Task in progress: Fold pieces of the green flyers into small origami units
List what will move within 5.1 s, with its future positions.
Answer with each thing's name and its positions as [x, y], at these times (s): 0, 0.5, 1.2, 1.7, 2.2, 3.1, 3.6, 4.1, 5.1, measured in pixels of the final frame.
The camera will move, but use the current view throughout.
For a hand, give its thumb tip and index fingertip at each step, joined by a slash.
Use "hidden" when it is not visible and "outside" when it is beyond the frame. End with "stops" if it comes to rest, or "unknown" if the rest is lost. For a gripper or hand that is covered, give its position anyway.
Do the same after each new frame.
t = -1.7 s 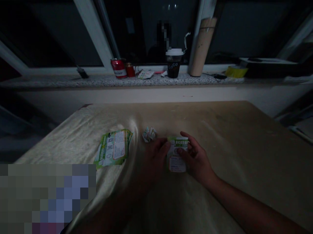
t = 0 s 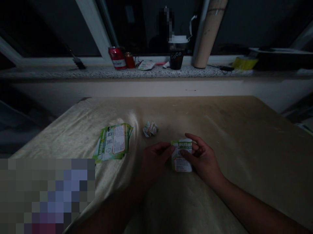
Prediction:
folded green and white flyer: [182, 155] [182, 156] [182, 156] [181, 157] [183, 156] [183, 156] [183, 156] [183, 156] [175, 151]
left hand: [174, 147]/[174, 147] [175, 147]/[174, 147] [174, 148]/[174, 147] [175, 148]/[174, 147] [176, 149]/[176, 149] [176, 149]/[176, 150] [176, 149]/[176, 149] [176, 149]/[175, 149] [169, 144]/[170, 145]
right hand: [181, 151]/[185, 136] [181, 152]/[184, 136] [180, 152]/[185, 137] [180, 152]/[184, 137] [181, 151]/[185, 137] [181, 151]/[185, 137] [181, 150]/[185, 136] [181, 151]/[185, 136] [189, 151]/[184, 138]

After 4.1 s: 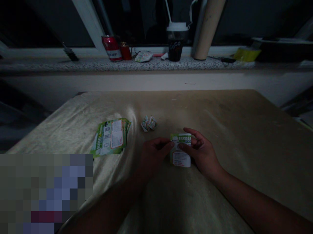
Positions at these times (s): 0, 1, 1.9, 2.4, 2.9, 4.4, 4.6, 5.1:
folded green and white flyer: [181, 150] [173, 145] [183, 163] [191, 148] [188, 152] [185, 153] [185, 153] [187, 150]
left hand: [174, 143]/[174, 143] [167, 138]/[168, 140] [175, 151]/[175, 156] [174, 151]/[175, 147] [177, 149]/[179, 150] [177, 144]/[177, 146] [176, 144]/[177, 147] [177, 150]/[177, 151]
right hand: [179, 145]/[183, 131] [187, 145]/[183, 132] [178, 165]/[177, 158] [180, 156]/[179, 144] [176, 164]/[175, 155] [177, 159]/[173, 147] [177, 160]/[173, 147] [179, 154]/[177, 146]

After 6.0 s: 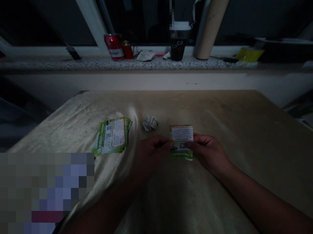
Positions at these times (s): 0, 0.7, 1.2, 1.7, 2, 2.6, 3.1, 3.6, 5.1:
folded green and white flyer: [181, 142] [178, 146] [176, 149] [176, 149] [176, 149] [176, 150] [176, 148] [177, 150] [177, 144]
left hand: [173, 144]/[173, 146] [171, 143]/[171, 148] [167, 145]/[166, 150] [167, 145]/[165, 150] [168, 145]/[165, 150] [168, 146]/[165, 150] [168, 145]/[165, 150] [168, 146]/[165, 150] [169, 142]/[167, 147]
right hand: [186, 144]/[184, 142] [189, 137]/[189, 139] [183, 146]/[182, 147] [183, 148]/[182, 150] [182, 150]/[182, 151] [181, 156]/[181, 154] [181, 165]/[180, 152] [183, 155]/[184, 157] [184, 148]/[185, 132]

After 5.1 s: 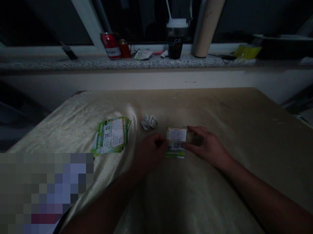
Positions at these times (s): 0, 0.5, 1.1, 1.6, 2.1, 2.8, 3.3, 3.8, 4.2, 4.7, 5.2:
folded green and white flyer: [176, 143] [178, 144] [183, 147] [187, 154] [187, 155] [188, 155] [186, 155] [180, 155] stops
left hand: [168, 141]/[166, 146] [170, 139]/[170, 140] [173, 143]/[174, 142] [178, 146]/[179, 149] [179, 147]/[180, 150] [179, 147]/[179, 149] [176, 148]/[174, 143] [171, 147]/[174, 144] [172, 149]/[174, 148] [170, 149]/[171, 149] [171, 154]/[173, 155]
right hand: [183, 146]/[184, 131] [187, 142]/[187, 142] [188, 143]/[185, 143] [187, 145]/[186, 146] [186, 145]/[184, 145] [186, 145]/[184, 146] [183, 144]/[185, 149] [184, 143]/[183, 137] [178, 149]/[178, 148] stops

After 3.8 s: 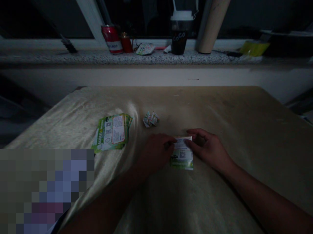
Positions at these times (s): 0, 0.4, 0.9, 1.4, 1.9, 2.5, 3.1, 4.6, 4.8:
left hand: [173, 145]/[176, 142] [173, 147]/[175, 146] [172, 147]/[173, 147] [172, 152]/[175, 153] [172, 152]/[174, 152] [172, 153]/[174, 152] [173, 157]/[175, 153] [176, 170]/[175, 154] [176, 166]/[175, 157]
right hand: [186, 141]/[185, 135] [180, 147]/[180, 146] [179, 149]/[179, 148] [179, 149]/[179, 147] [189, 152]/[189, 151] [190, 158]/[188, 152] [190, 158]/[193, 154] [193, 154]/[187, 150] [195, 156]/[187, 151]

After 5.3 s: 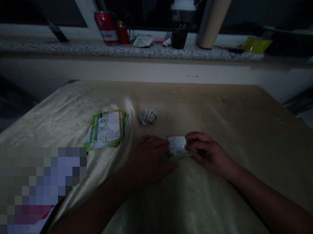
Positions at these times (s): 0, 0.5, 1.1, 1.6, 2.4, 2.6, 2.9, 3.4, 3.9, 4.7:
folded green and white flyer: [179, 148] [178, 143] [177, 143] [182, 140] [181, 155] [180, 155] [188, 144] [185, 143] [197, 150] [186, 167]
left hand: [174, 164]/[172, 152] [169, 149]/[169, 149] [171, 144]/[168, 147] [171, 143]/[172, 146] [181, 152]/[182, 152] [179, 151]/[181, 150] [173, 155]/[174, 130] [183, 158]/[194, 158] [173, 155]/[174, 170] [188, 164]/[191, 165]
right hand: [190, 152]/[186, 151] [188, 151]/[186, 150] [186, 146]/[187, 150] [192, 144]/[189, 146] [194, 151]/[191, 147] [193, 159]/[190, 154] [200, 150]/[197, 148] [197, 156]/[195, 155] [209, 148]/[208, 157] [192, 168]/[195, 175]

